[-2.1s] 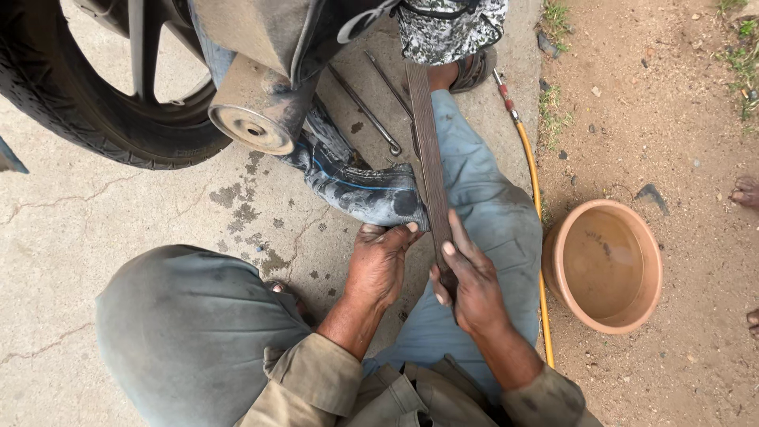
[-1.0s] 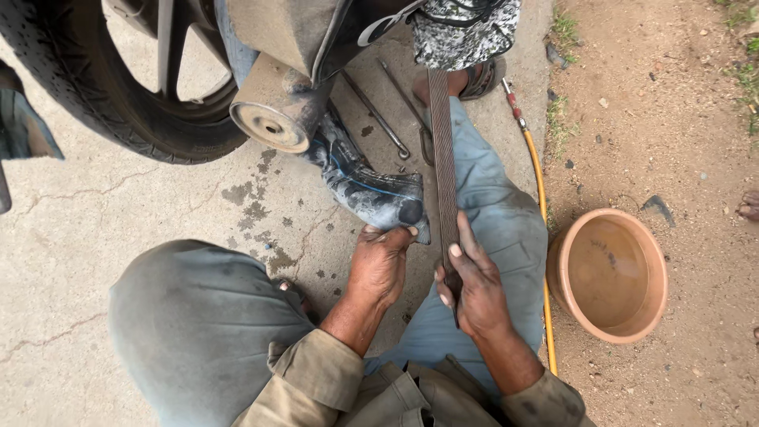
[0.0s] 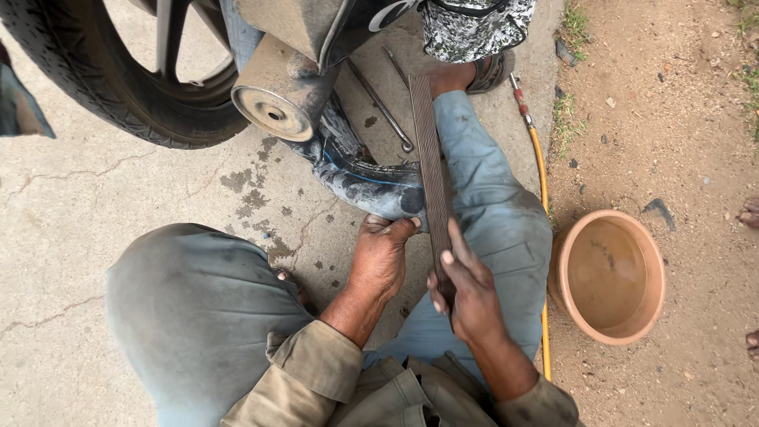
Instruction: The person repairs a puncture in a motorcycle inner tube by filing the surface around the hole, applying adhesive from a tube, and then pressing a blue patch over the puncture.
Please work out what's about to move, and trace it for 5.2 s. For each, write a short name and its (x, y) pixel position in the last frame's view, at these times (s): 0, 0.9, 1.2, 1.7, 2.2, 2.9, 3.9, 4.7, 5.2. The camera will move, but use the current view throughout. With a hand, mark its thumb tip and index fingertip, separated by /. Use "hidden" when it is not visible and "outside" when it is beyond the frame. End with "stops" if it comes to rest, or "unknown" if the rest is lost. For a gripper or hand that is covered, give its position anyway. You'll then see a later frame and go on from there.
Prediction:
black rubber inner tube: (365, 185) (310, 204) (280, 203) (294, 200) (290, 203) (297, 209) (277, 209) stops
flat metal file: (433, 184) (434, 195) (388, 218) (379, 195) (402, 225) (611, 149) (346, 229) (355, 191) (374, 220)
left hand: (418, 220)/(418, 202) (355, 241)/(347, 219) (257, 228)/(294, 224) (282, 239)/(315, 248) (271, 225)/(309, 223) (291, 223)/(316, 214) (297, 224)/(312, 238) stops
right hand: (447, 260)/(451, 227) (433, 236)/(428, 244) (394, 248)/(398, 258) (399, 252)/(389, 253) (408, 241)/(402, 248) (623, 217)/(538, 184) (388, 303)/(386, 268) (395, 281)/(396, 245) (409, 300)/(407, 264)

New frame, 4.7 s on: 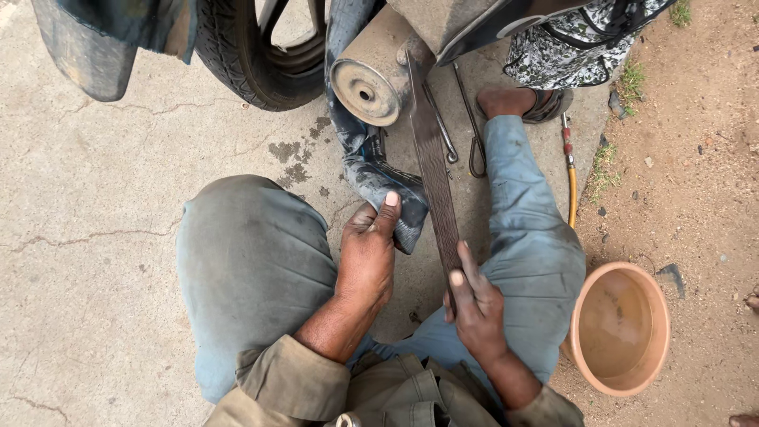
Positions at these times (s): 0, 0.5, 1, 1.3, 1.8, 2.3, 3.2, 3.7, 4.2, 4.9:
black rubber inner tube: (377, 181) (376, 178) (375, 179) (366, 178) (366, 176) (367, 181) (374, 176) (368, 172) (352, 173) (360, 174)
flat metal file: (436, 184) (442, 216) (441, 228) (390, 135) (393, 130) (405, 136) (438, 229) (433, 235) (402, 214) (433, 221)
left hand: (392, 197)/(405, 211) (390, 193)/(400, 215) (391, 194)/(395, 227) (389, 194)/(392, 229) (391, 196)/(399, 224) (390, 196)/(395, 224) (377, 192)/(392, 215) (375, 195)/(387, 221) (367, 190)/(381, 214) (380, 189)/(374, 225)
right hand: (455, 276)/(459, 244) (461, 298)/(463, 265) (464, 308)/(466, 275) (429, 248)/(435, 215) (426, 243)/(431, 208) (436, 256)/(440, 222) (461, 305)/(460, 272) (460, 306)/(459, 272) (432, 290)/(431, 257) (459, 295)/(458, 263)

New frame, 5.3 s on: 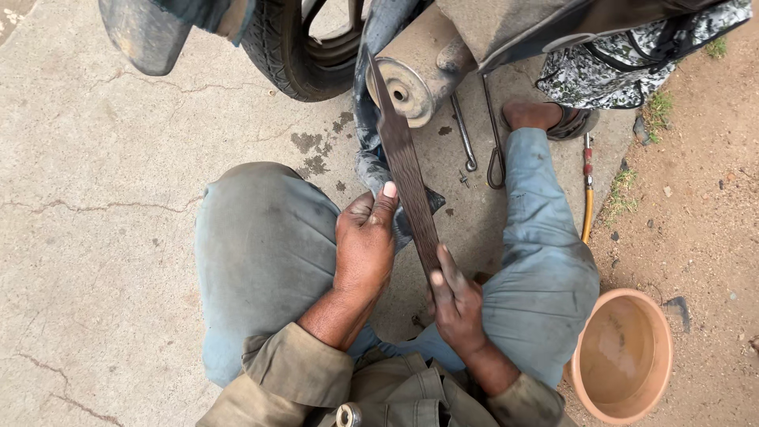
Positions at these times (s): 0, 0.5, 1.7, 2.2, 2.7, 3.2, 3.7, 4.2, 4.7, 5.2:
black rubber inner tube: (374, 170) (374, 171) (372, 175) (367, 174) (369, 171) (375, 176) (390, 177) (395, 181) (382, 176) (375, 171)
flat metal file: (409, 181) (399, 140) (419, 210) (395, 163) (393, 128) (495, 246) (612, 243) (483, 211) (489, 257) (623, 240)
left hand: (389, 185)/(398, 214) (386, 187)/(397, 216) (395, 195)/(406, 212) (392, 195)/(400, 218) (395, 194)/(394, 231) (374, 189)/(398, 196) (412, 205)/(411, 190) (419, 238)/(416, 208) (371, 192)/(391, 190) (370, 184)/(391, 183)
right hand: (434, 275)/(438, 244) (436, 263)/(442, 231) (446, 292)/(448, 259) (433, 260)/(435, 228) (432, 238)/(435, 206) (497, 296)/(486, 292) (675, 302)/(577, 254) (481, 300)/(499, 260) (493, 297)/(484, 296) (629, 295)/(546, 268)

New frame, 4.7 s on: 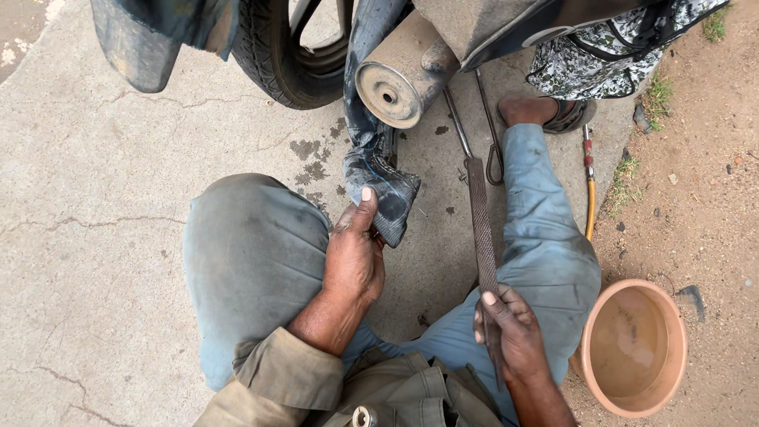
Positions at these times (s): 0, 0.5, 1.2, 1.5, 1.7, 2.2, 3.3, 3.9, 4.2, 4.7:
black rubber inner tube: (374, 178) (367, 173) (360, 172) (363, 171) (373, 171) (367, 174) (374, 171) (375, 174) (365, 174) (366, 172)
flat metal file: (485, 255) (612, 234) (406, 154) (388, 153) (434, 220) (428, 238) (435, 230) (447, 233) (389, 116) (391, 112)
left hand: (362, 194)/(383, 191) (362, 186)/(384, 184) (368, 186)/(385, 189) (374, 188)/(388, 192) (377, 189)/(391, 196) (378, 190)/(389, 198) (396, 194)/(395, 223) (392, 194)/(404, 203) (390, 191)/(400, 204) (385, 194)/(396, 199)
right hand: (490, 295)/(481, 294) (620, 289)/(537, 264) (428, 243)/(437, 207) (415, 250)/(425, 219) (452, 291)/(456, 260) (446, 297)/(451, 267) (454, 300)/(459, 270) (458, 304)/(465, 274) (417, 228)/(430, 199) (426, 229)/(436, 197)

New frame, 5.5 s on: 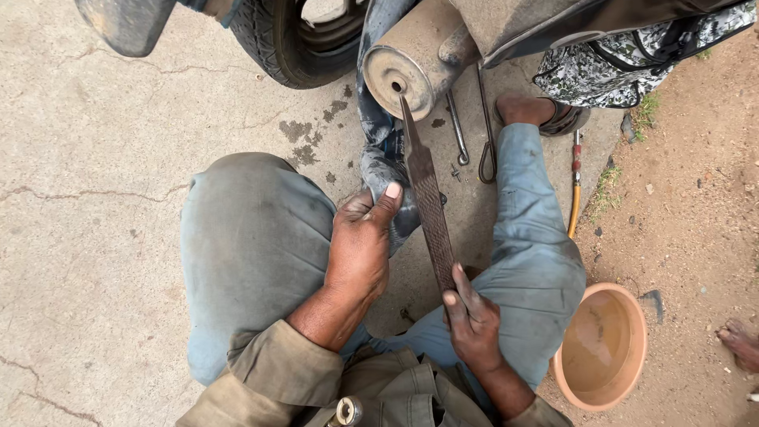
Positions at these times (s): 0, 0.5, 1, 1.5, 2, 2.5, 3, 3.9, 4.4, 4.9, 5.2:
black rubber inner tube: (381, 170) (377, 168) (378, 169) (386, 170) (393, 172) (391, 175) (398, 174) (383, 171) (376, 169) (375, 168) (396, 176)
flat metal file: (432, 213) (418, 173) (402, 135) (418, 113) (444, 146) (455, 190) (470, 225) (421, 180) (408, 120) (499, 273) (638, 266)
left hand: (395, 185)/(403, 195) (400, 188)/(402, 194) (401, 190)/(417, 199) (406, 189)/(418, 205) (403, 190)/(417, 205) (416, 196)/(418, 226) (418, 195)/(424, 218) (405, 197)/(416, 208) (406, 196)/(412, 217) (372, 180)/(392, 182) (413, 214)/(402, 178)
right hand: (451, 293)/(459, 262) (435, 268)/(447, 236) (435, 250)/(447, 216) (434, 238)/(445, 205) (453, 248)/(463, 216) (463, 279)/(472, 248) (479, 309)/(488, 280) (438, 272)/(449, 244) (432, 239)/(444, 210) (513, 290)/(494, 288) (610, 290)/(557, 256)

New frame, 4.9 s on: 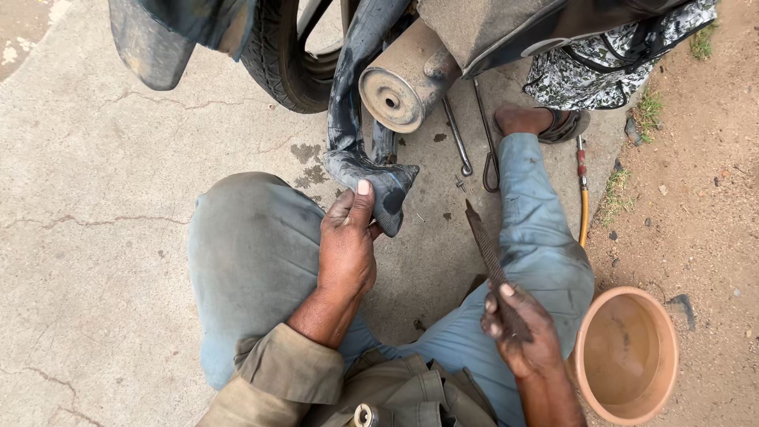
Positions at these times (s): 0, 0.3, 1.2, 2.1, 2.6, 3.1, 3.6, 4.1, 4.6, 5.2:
black rubber inner tube: (365, 174) (384, 180) (384, 180) (387, 182) (384, 181) (370, 178) (389, 178) (384, 181) (406, 177) (439, 188)
flat metal file: (496, 273) (645, 269) (457, 263) (439, 123) (435, 155) (425, 233) (522, 198) (450, 240) (474, 222) hidden
left hand: (362, 185)/(382, 187) (402, 214)/(391, 182) (405, 231)/(405, 192) (409, 228)/(412, 200) (412, 231)/(416, 203) (400, 233)/(404, 204) (399, 215)/(405, 196) (370, 193)/(392, 201) (385, 198)/(405, 193) (412, 205)/(432, 201)
right hand: (510, 288)/(492, 288) (601, 281)/(549, 252) (477, 333)/(483, 301) (443, 233)/(458, 198) (442, 251)/(456, 219) (447, 309)/(451, 278) (477, 241)/(484, 241) (448, 209)/(452, 218) (518, 186)/(518, 181) (467, 288)/(513, 276)

